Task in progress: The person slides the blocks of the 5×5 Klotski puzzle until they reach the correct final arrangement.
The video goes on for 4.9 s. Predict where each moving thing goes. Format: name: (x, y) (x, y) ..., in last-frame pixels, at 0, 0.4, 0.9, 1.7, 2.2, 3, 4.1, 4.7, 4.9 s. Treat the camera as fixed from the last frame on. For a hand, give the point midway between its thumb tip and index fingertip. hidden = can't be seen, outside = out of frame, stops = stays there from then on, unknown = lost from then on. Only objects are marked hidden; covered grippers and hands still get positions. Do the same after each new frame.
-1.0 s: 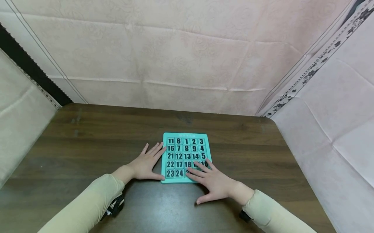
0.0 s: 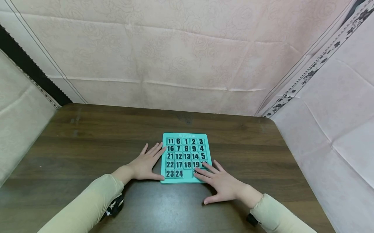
teal tile number 23: (170, 173) (170, 173) (170, 173) (170, 173) (170, 173) hidden (179, 175) stops

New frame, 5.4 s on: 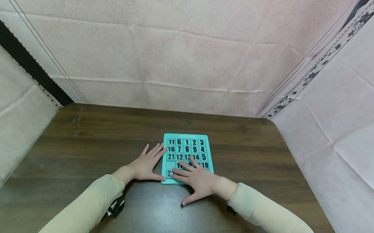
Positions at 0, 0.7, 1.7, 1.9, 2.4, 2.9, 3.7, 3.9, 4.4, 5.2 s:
teal tile number 21: (171, 157) (171, 157) hidden hidden (171, 165) stops
teal tile number 16: (171, 149) (171, 149) (171, 149) (171, 149) (171, 149) (171, 150) (171, 154) (171, 155) stops

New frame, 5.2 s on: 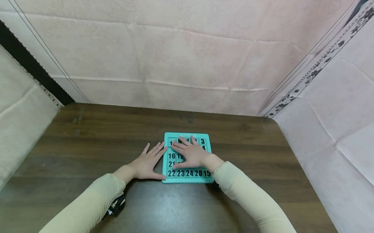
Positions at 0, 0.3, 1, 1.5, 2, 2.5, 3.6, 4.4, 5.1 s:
teal tile number 6: (180, 140) (180, 140) (180, 140) (177, 141) (175, 141) stops
teal tile number 1: (188, 141) (188, 141) hidden hidden hidden hidden hidden hidden (180, 141)

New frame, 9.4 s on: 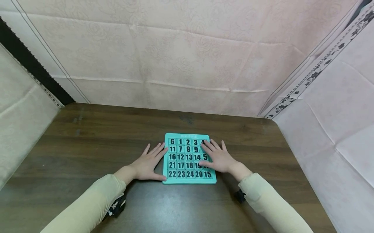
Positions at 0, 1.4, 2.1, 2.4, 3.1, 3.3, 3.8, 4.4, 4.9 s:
teal tile number 10: (206, 165) (206, 165) (206, 165) (206, 164) (206, 160) (206, 160) stops
teal tile number 15: (208, 174) (208, 174) (208, 174) (208, 174) (208, 174) (208, 174) (208, 174) (207, 174) (206, 166)

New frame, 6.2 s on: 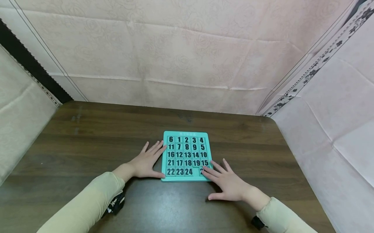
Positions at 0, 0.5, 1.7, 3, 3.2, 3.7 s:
teal tile number 23: (180, 172) (180, 172) (180, 172) (185, 171) (185, 171) (189, 172)
right hand: (203, 183) (204, 183) (195, 186) unknown

